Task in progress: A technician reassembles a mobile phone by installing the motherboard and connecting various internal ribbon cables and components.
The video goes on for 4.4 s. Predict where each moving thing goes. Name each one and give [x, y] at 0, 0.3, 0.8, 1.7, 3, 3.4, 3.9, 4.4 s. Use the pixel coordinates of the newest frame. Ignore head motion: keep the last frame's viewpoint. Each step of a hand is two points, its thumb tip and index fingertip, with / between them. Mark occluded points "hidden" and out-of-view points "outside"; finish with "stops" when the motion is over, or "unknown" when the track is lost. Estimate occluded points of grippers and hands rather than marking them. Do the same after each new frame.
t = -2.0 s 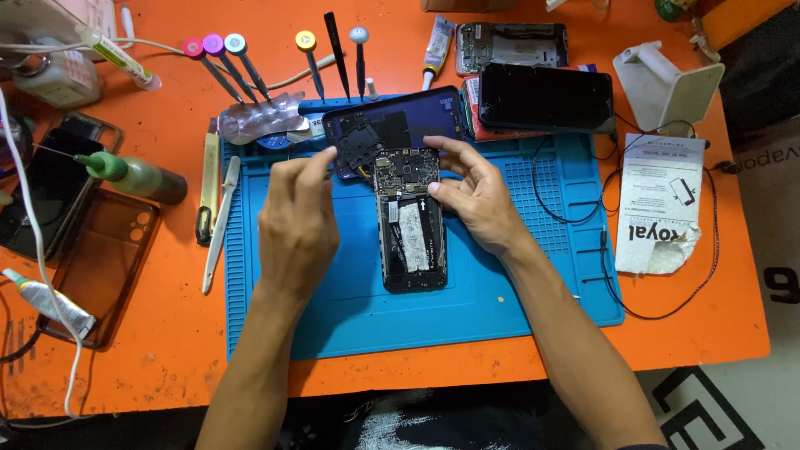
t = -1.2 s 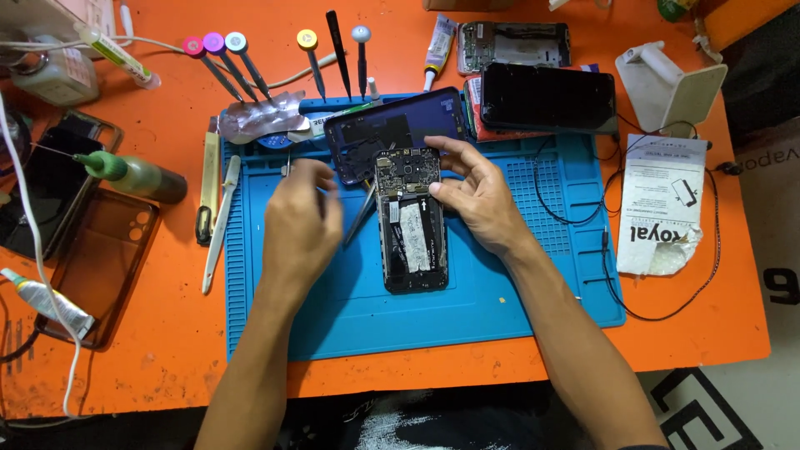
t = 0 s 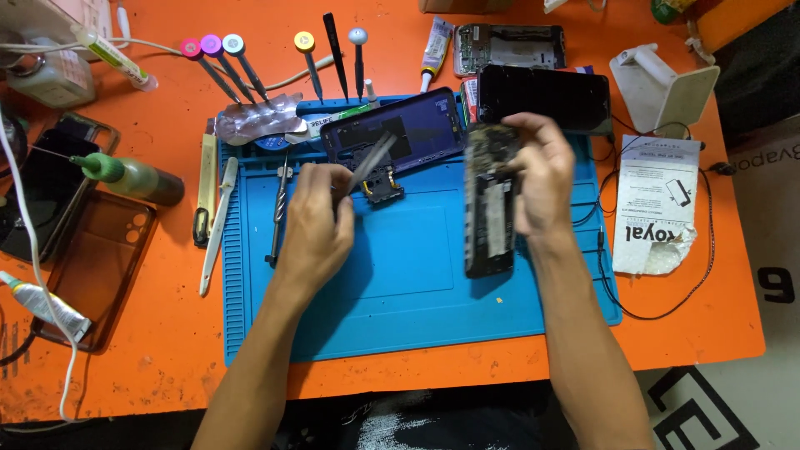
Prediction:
opened phone chassis with battery: [490, 202] [509, 200] [499, 207] [522, 203] [429, 247] [423, 242] [441, 245] [416, 246]
phone motherboard: [491, 149] [512, 144] [499, 154] [527, 151] [418, 194] [414, 191] [420, 195] [405, 194]
metal tweezers: [370, 160] [397, 208] [396, 211] [485, 179] [378, 193] [371, 205] [359, 216] [368, 174]
black plastic motherboard cover: [372, 170] [373, 165] [366, 137] stops
left hand: [346, 199]/[352, 180] [379, 213]/[380, 199] [374, 193]/[371, 191] [443, 167]/[443, 169] [370, 190]/[370, 187] [379, 199]/[382, 204] [354, 182]/[365, 147] [393, 189]/[384, 172]
right hand: [511, 168]/[506, 121] [530, 162]/[525, 116] [515, 170]/[507, 126] [539, 163]/[532, 128] [440, 190]/[435, 162] [433, 183]/[428, 161] [434, 186]/[422, 160] [420, 190]/[410, 163]

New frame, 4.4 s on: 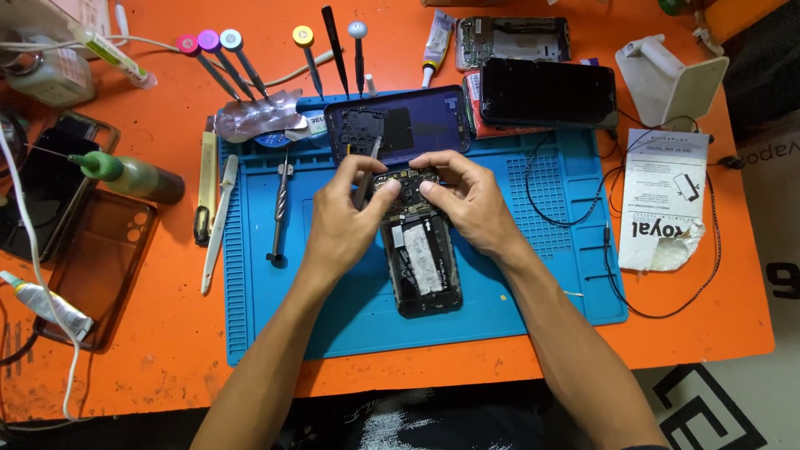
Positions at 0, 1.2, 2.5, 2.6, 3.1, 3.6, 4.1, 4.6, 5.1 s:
opened phone chassis with battery: [419, 245] [429, 236] [422, 233] [423, 233] [433, 236] stops
metal tweezers: [368, 172] [354, 162] [347, 167] [363, 202] [345, 204] [338, 182] [321, 169] [320, 166] [328, 160]
left hand: [394, 188]/[386, 170] [354, 181]/[345, 152] [347, 188]/[363, 172] [349, 189]/[374, 171] [369, 193]/[369, 172] [364, 183]/[362, 165] [353, 170]/[341, 162] [352, 169]/[342, 158] [352, 166]/[342, 152]

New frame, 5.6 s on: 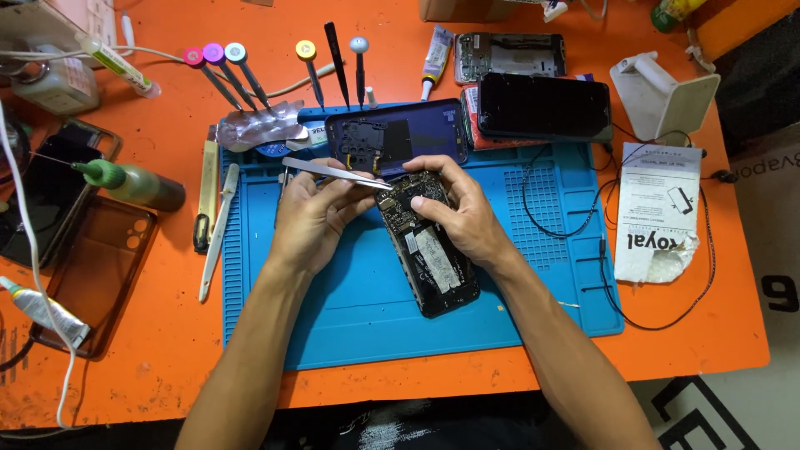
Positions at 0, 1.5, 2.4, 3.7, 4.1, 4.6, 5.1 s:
phone motherboard: [408, 198] [411, 199] [403, 195] [396, 185] [397, 183] [399, 180] [401, 178]
metal tweezers: [336, 174] [368, 195] [353, 189] [331, 179] [291, 188] [363, 194] [364, 198]
left hand: [350, 180]/[341, 166] [378, 206]/[381, 213] [368, 189]/[373, 204] [354, 174]/[362, 167] [275, 171]/[324, 177] [364, 183]/[368, 187] [365, 189]/[368, 190]
right hand: [411, 203]/[406, 165] [423, 199]/[410, 174] [435, 187]/[431, 165] [418, 186]/[419, 190] [422, 183]/[424, 190] stops

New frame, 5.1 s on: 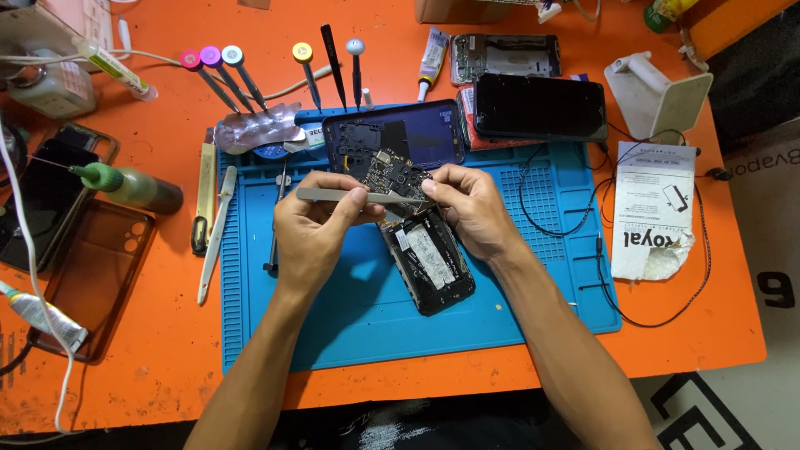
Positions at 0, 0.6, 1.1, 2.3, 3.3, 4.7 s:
phone motherboard: [398, 177] [398, 176] [398, 177] [369, 161] [370, 147] [370, 147]
metal tweezers: [361, 198] [369, 206] [362, 195] [305, 201] hidden hidden
left hand: [362, 189]/[365, 190] [378, 200]/[374, 199] [346, 182]/[357, 185] [335, 171]/[341, 192] [334, 182]/[358, 174] [375, 211]/[395, 195]
right hand: [422, 181]/[423, 190] [425, 181]/[426, 189] [424, 181]/[422, 189] [424, 178]/[420, 184] [441, 185]/[434, 174] [425, 191]/[418, 147]

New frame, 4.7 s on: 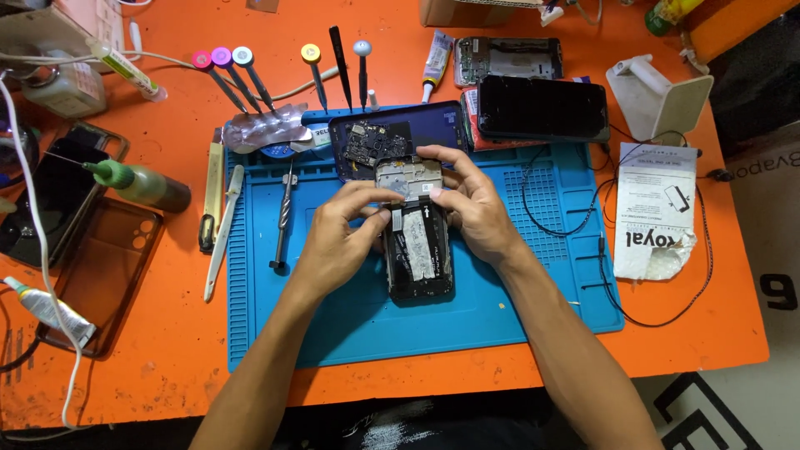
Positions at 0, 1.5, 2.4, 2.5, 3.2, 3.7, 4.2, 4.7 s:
left hand: [380, 209]/[400, 194] [383, 213]/[393, 207] [384, 208]/[392, 195] [383, 212]/[397, 203] [383, 214]/[388, 209] stops
right hand: [430, 189]/[422, 146] [410, 211]/[413, 155] [420, 206]/[416, 159] [423, 204]/[410, 164] [410, 214]/[409, 202] [423, 206]/[407, 195] [424, 209]/[404, 190] [422, 208]/[407, 188]

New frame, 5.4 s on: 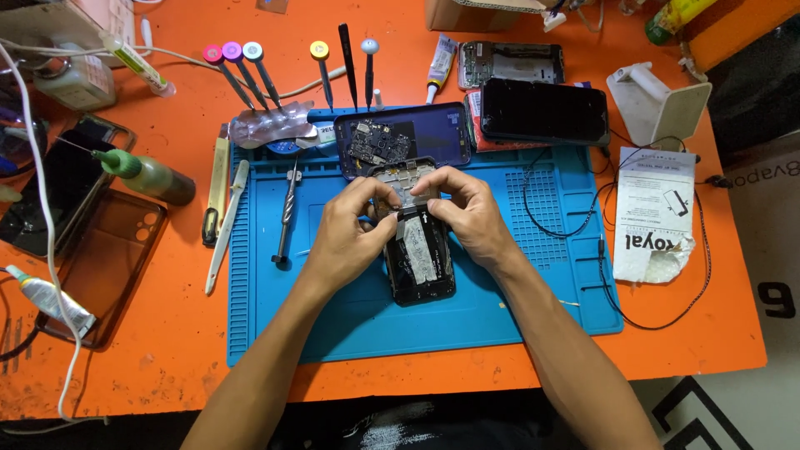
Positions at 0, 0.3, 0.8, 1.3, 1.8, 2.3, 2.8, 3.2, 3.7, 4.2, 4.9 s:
left hand: [389, 218]/[398, 207] [390, 219]/[396, 208] [389, 219]/[395, 209] [393, 217]/[397, 206] [403, 215]/[401, 201] [390, 216]/[404, 206] [388, 210]/[402, 204] [388, 214]/[400, 210] [387, 216]/[401, 210] [395, 216]/[400, 210] [393, 214]/[389, 190]
right hand: [426, 204]/[410, 187] [423, 203]/[410, 186] [424, 203]/[411, 187] [427, 199]/[411, 188] [411, 212]/[407, 194] [417, 215]/[411, 203] [415, 215]/[411, 207] stops

